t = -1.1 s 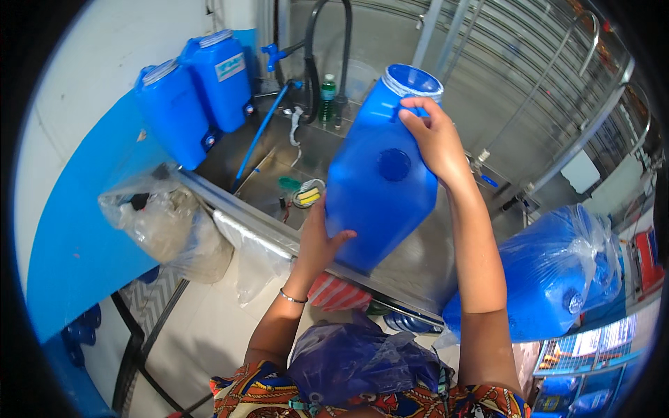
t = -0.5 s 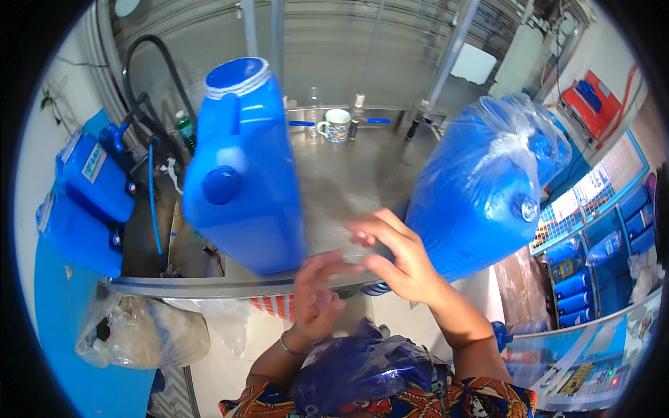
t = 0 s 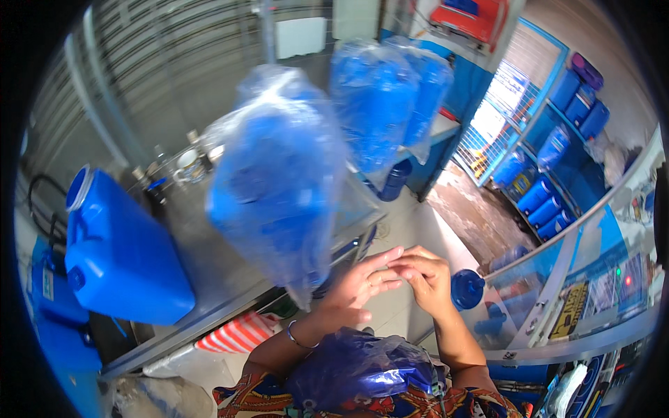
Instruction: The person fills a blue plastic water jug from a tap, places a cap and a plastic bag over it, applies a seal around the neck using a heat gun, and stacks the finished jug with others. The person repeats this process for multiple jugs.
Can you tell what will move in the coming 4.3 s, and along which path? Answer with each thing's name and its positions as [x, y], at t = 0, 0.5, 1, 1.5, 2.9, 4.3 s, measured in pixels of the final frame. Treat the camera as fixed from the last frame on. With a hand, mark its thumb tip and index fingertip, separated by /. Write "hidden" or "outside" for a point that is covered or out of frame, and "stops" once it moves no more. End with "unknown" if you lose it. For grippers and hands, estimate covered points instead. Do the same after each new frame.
blue jug in clear plastic bag: [423, 92] [423, 92] [423, 92] [423, 92] [412, 84] [436, 82]
left hand: [371, 319]/[389, 250] [472, 217]/[478, 193] [480, 148]/[482, 136] [407, 119]/[402, 110] [438, 124]/[425, 127] [427, 75]/[424, 70]
right hand: [397, 271]/[391, 263] [481, 218]/[469, 220] [485, 155]/[480, 157] [465, 92]/[462, 84] [414, 62]/[411, 59] [439, 77]/[435, 73]

